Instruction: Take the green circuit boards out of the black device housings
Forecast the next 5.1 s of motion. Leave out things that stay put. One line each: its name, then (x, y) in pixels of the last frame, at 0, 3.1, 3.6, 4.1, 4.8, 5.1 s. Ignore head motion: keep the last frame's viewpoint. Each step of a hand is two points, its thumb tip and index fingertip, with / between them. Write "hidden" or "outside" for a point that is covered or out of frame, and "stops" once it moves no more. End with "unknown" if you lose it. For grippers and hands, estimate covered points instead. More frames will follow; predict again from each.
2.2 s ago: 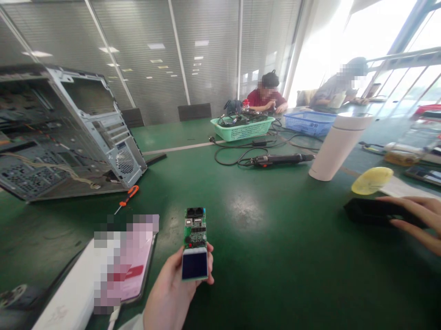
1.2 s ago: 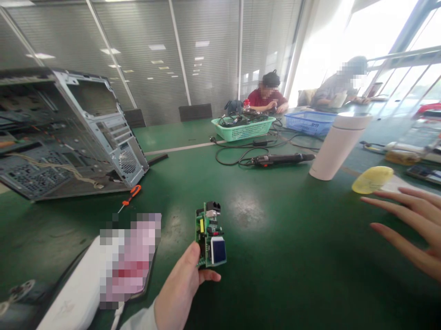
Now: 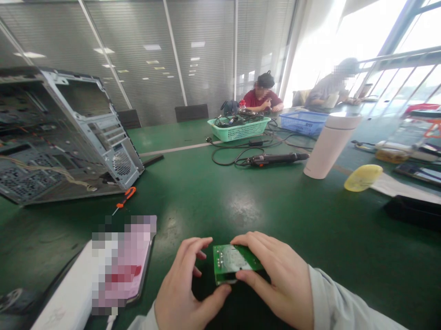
green circuit board with display: (236, 260) (261, 214) (218, 237) (220, 237) (222, 238) (222, 249)
black device housing: (416, 213) (260, 216) (216, 239) (222, 246) (220, 240) (220, 250)
right hand: (237, 265)/(230, 249) (271, 222)/(255, 199) (221, 251)/(213, 234) (218, 232)/(221, 245) (228, 247)/(223, 235) (227, 257)/(217, 241)

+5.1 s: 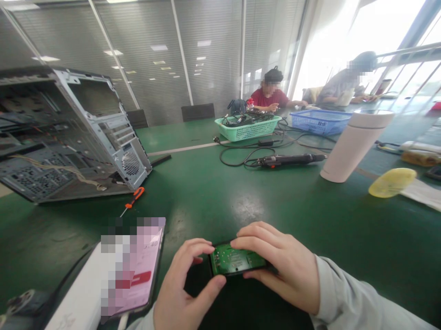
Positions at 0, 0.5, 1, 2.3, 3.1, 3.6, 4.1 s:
green circuit board with display: (238, 258) (238, 260) (234, 269) (210, 235) (215, 240) stops
black device housing: (238, 261) (239, 263) (234, 247) (259, 232) (394, 216) (411, 220) outside
left hand: (213, 271)/(213, 253) (213, 272)/(214, 260) (221, 277)/(219, 253) (198, 244)/(215, 257) (207, 251)/(220, 255) (206, 253)/(220, 260) (205, 251)/(214, 245)
right hand: (243, 268)/(232, 249) (235, 284)/(232, 244) (242, 272)/(230, 247) (257, 212)/(253, 227) (386, 217)/(385, 200) unknown

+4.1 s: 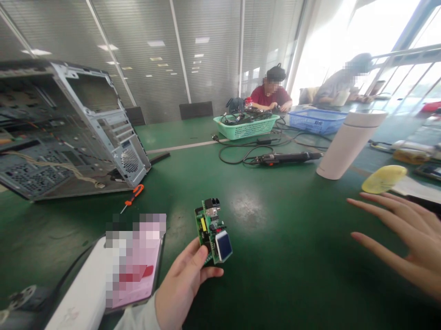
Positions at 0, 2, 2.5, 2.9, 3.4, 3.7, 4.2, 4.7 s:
green circuit board with display: (214, 233) hidden hidden hidden (233, 251) (233, 246) (253, 236) (238, 246)
black device housing: (424, 204) (424, 204) (424, 204) (296, 238) (233, 255) (233, 255) (255, 238) (238, 249)
left hand: (207, 244)/(215, 239) (209, 261)/(222, 250) (210, 262)/(222, 251) (211, 263)/(221, 249) (217, 268)/(217, 239) (215, 262)/(211, 233) (200, 259)/(213, 236) (211, 262)/(209, 243)

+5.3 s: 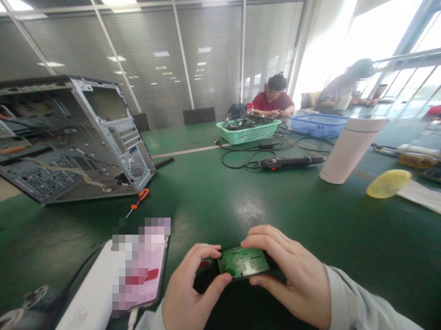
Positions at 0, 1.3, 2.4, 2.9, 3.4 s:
green circuit board with display: (243, 262) (222, 250) (219, 251) (215, 246) (219, 248)
black device housing: (241, 266) (258, 238) (303, 218) (363, 221) outside
left hand: (220, 270)/(220, 258) (209, 261)/(218, 254) (212, 260)/(225, 257) (200, 252)/(219, 250) (216, 261)/(214, 250)
right hand: (249, 272)/(242, 251) (253, 250)/(249, 217) (307, 222)/(299, 203) unknown

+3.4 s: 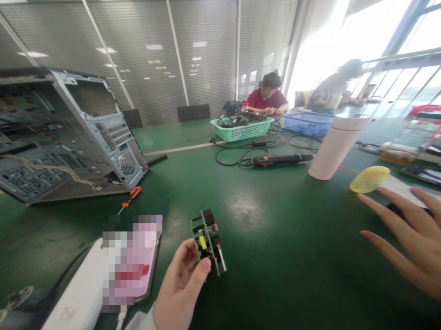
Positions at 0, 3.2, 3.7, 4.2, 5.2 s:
green circuit board with display: (209, 244) hidden hidden (353, 217) hidden
black device housing: (410, 214) (410, 214) (374, 218) (351, 220) hidden
left hand: (205, 256)/(204, 245) (202, 258)/(214, 244) (203, 260)/(215, 246) (204, 262)/(214, 245) (194, 255)/(208, 250)

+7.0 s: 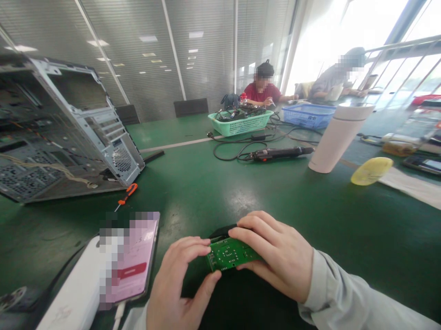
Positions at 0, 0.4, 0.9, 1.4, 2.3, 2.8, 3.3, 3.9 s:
green circuit board with display: (233, 254) (230, 262) (218, 250) (201, 241) (197, 235) (201, 236) (208, 234) (225, 265)
black device housing: (227, 235) (227, 235) (249, 221) (252, 223) (291, 210) (338, 209) (406, 207) (406, 207)
left hand: (211, 266)/(210, 251) (214, 267)/(215, 249) (202, 251)/(215, 246) (191, 244)/(212, 249) (191, 239)/(208, 235) (197, 240)/(215, 236) (199, 242)/(214, 239) (221, 276)/(224, 251)
right hand: (237, 262)/(229, 235) (243, 260)/(224, 232) (248, 228)/(243, 204) (252, 202)/(241, 229) (295, 218)/(289, 197) unknown

